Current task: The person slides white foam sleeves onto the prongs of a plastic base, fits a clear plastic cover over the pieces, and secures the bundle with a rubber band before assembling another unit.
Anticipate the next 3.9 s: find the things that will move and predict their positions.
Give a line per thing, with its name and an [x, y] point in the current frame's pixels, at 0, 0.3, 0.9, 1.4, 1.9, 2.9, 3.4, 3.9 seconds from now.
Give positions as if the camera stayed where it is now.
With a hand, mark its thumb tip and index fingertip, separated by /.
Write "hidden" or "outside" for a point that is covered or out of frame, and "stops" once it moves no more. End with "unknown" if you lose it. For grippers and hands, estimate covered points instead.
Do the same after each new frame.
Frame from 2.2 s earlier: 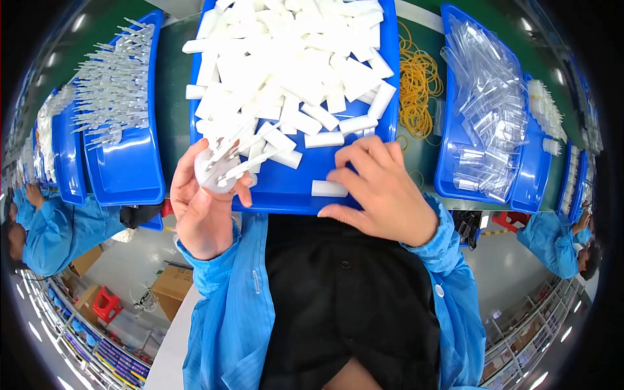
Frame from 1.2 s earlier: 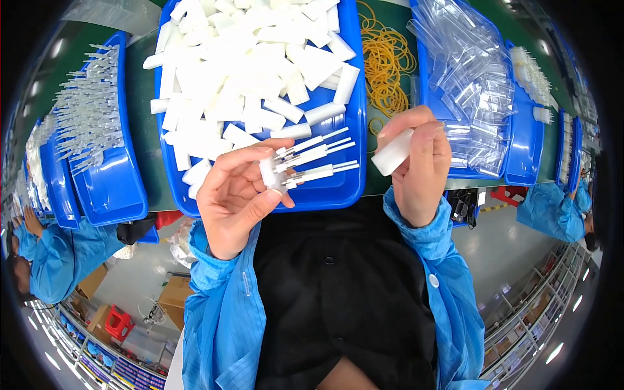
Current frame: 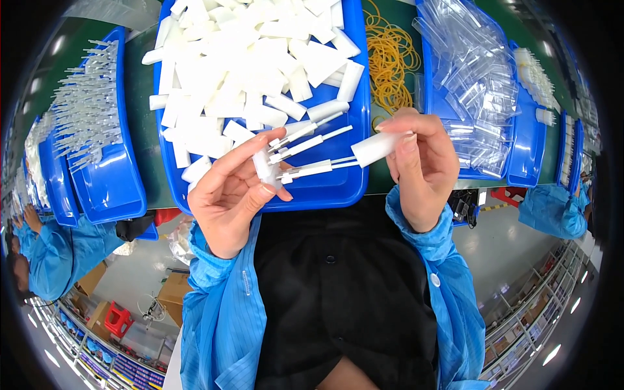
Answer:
pronged plastic base: [274, 165] [270, 161] [273, 166] [210, 164] [219, 163] [271, 167] stops
white foam sleeve: [377, 147] [374, 151] [306, 174] [222, 176] [253, 162] [304, 166] [307, 171] [304, 166]
white foam sleeve: hidden hidden hidden hidden [312, 102] [345, 134] [357, 151] [348, 138]
left hand: [273, 185]/[260, 135] [269, 179]/[257, 129] [280, 193]/[267, 140] [187, 186]/[205, 127] [216, 186]/[208, 142] [274, 184]/[264, 146] [276, 182]/[267, 146] [271, 177]/[265, 144]
right hand: [400, 140]/[389, 123] [406, 129]/[379, 122] [333, 179]/[337, 161] [291, 114]/[278, 86] [316, 113]/[319, 89] [365, 135]/[361, 115] [376, 139]/[378, 122] [371, 145]/[363, 109]

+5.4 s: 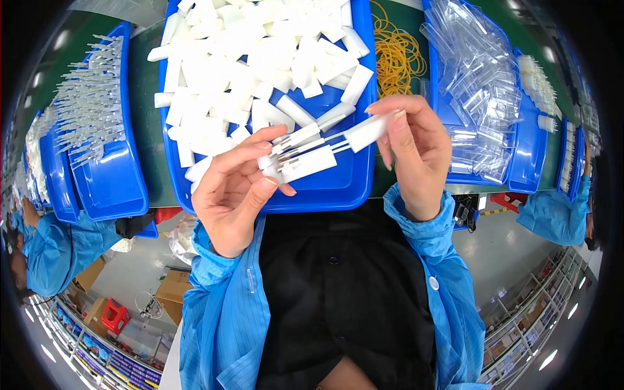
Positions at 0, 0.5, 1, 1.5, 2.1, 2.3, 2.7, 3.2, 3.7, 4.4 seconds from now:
pronged plastic base: [276, 166] [277, 167] [281, 169] [146, 191] [179, 186] [198, 186] [235, 190] [250, 186] [244, 185] [193, 182]
white foam sleeve: [309, 165] [307, 167] [310, 175] [156, 194] [201, 182] [228, 182] hidden hidden hidden hidden
white foam sleeve: [371, 131] [352, 141] [310, 165] [136, 195] [199, 172] [223, 169] hidden hidden hidden hidden
white foam sleeve: hidden hidden hidden [212, 192] [248, 188] [304, 148] [314, 158] [311, 156] [303, 160] [219, 176]
left hand: [274, 179]/[266, 147] [278, 181]/[267, 146] [285, 188]/[277, 150] [131, 213]/[127, 168] [175, 203]/[160, 166] [193, 201]/[180, 172] [248, 216]/[224, 172] [266, 215]/[243, 173] [260, 210]/[238, 169] [198, 195]/[177, 153]
right hand: [393, 117]/[372, 107] [382, 124]/[360, 120] [342, 158]/[344, 137] [252, 204]/[238, 186] [272, 182]/[259, 175] [332, 136]/[331, 123] [343, 140]/[334, 123] [340, 141]/[332, 124] [331, 145]/[324, 129] [310, 160]/[303, 140]

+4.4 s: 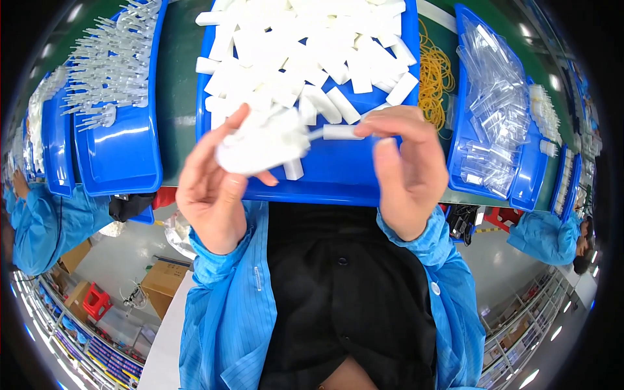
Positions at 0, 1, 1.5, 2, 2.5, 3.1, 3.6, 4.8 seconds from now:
pronged plastic base: [236, 154] [284, 162] [298, 167] [304, 173] [284, 171] [279, 167] [260, 140] [293, 159]
white foam sleeve: hidden [398, 155] [391, 156] [337, 175] [317, 180] [311, 162] [288, 131] hidden
left hand: [241, 169]/[221, 120] [289, 185]/[271, 134] [308, 191]/[294, 145] [316, 197]/[305, 149] [301, 202]/[285, 148] [287, 184]/[273, 140] [265, 162]/[253, 119] [301, 180]/[291, 134]
right hand: [366, 149]/[368, 128] [417, 152]/[410, 136] [412, 151]/[401, 139] [368, 170]/[371, 159] [350, 177]/[356, 159] [364, 123]/[369, 91] [343, 124]/[345, 104] [425, 138]/[417, 123]

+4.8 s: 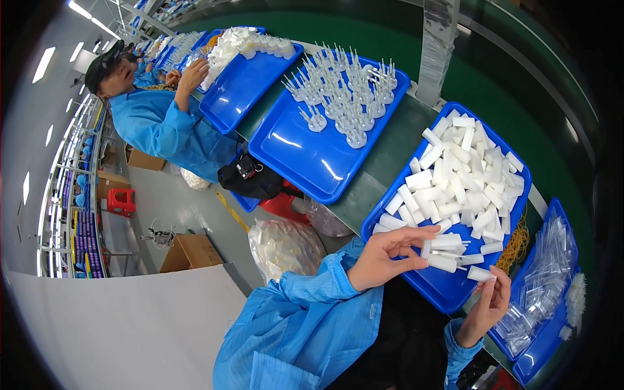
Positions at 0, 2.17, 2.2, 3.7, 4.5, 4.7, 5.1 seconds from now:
pronged plastic base: [428, 250] [417, 252] [418, 254] [434, 261] [436, 253] [440, 252] [454, 262]
white foam sleeve: [481, 275] [468, 270] [465, 270] [438, 276] [441, 268] [445, 267] [460, 277]
clear plastic cover: [513, 269] [513, 269] [513, 269] hidden [518, 267] [523, 276] [518, 290]
left hand: [424, 264]/[436, 236] [415, 269]/[423, 239] [415, 270]/[424, 240] [425, 275]/[436, 242] [428, 267]/[442, 241] [434, 265]/[446, 239] [449, 271]/[462, 249]
right hand: [491, 280]/[492, 269] [482, 273]/[482, 264] [481, 273]/[481, 263] [504, 279]/[517, 273] [507, 282]/[518, 263] [502, 292]/[527, 269] [503, 296]/[505, 284]

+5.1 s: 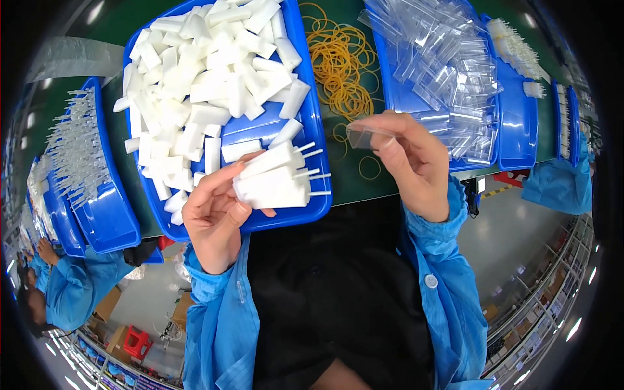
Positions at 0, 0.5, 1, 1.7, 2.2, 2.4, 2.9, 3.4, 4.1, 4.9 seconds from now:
pronged plastic base: [244, 186] [252, 186] [249, 184] [238, 176] [227, 184] [235, 178] [250, 196] [264, 202] [250, 194] [246, 200]
clear plastic cover: [371, 136] [366, 150] [341, 162] [308, 187] [314, 187] [326, 168] [333, 167] [300, 201] [288, 197] [277, 192]
left hand: [246, 203]/[238, 161] [258, 205]/[248, 168] [257, 203]/[245, 168] [284, 207]/[277, 181] [287, 204]/[279, 186] [273, 205]/[270, 180] [267, 221]/[247, 159] [279, 226]/[269, 168] [254, 219]/[242, 158] [247, 221]/[244, 169]
right hand: [373, 145]/[363, 125] [381, 147]/[368, 131] [358, 163]/[344, 149] [331, 194]/[332, 175] [337, 194]/[331, 172] [339, 174]/[336, 155] [352, 167]/[340, 144] [334, 211]/[334, 187] [413, 90]/[427, 76] [409, 36]/[411, 16]

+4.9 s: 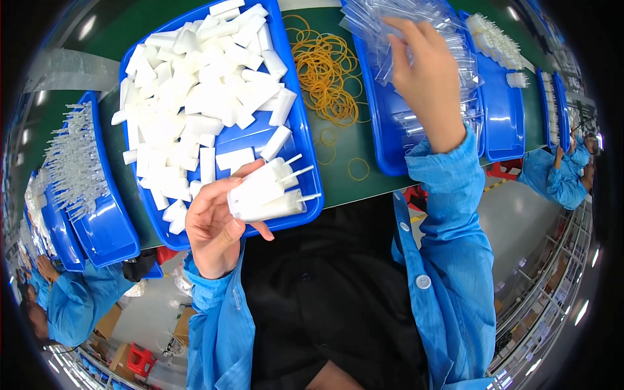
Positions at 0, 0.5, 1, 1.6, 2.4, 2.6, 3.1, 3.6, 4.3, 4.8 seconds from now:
pronged plastic base: [238, 203] [249, 198] [251, 200] [249, 195] [237, 186] [237, 189] [235, 187] [250, 196] [261, 203] [236, 200]
clear plastic cover: [392, 54] [350, 166] [356, 187] [332, 171] [307, 181] [309, 183] [306, 184] [319, 180] [295, 192] [265, 199]
left hand: [240, 223]/[235, 174] [259, 218]/[252, 189] [260, 216]/[255, 189] [258, 209]/[253, 183] [278, 203]/[276, 187] [282, 206]/[273, 191] [281, 201]/[274, 184] [265, 211]/[249, 168] [281, 227]/[263, 177] [231, 215]/[230, 169]
right hand: [383, 38]/[384, 19] [368, 164]/[357, 147] [367, 173]/[378, 157] [347, 169]/[333, 153] [328, 187]/[324, 167] [327, 182]/[315, 170] [326, 185]/[315, 168] [332, 181]/[325, 164] [318, 201]/[322, 179] [408, 85]/[426, 77]

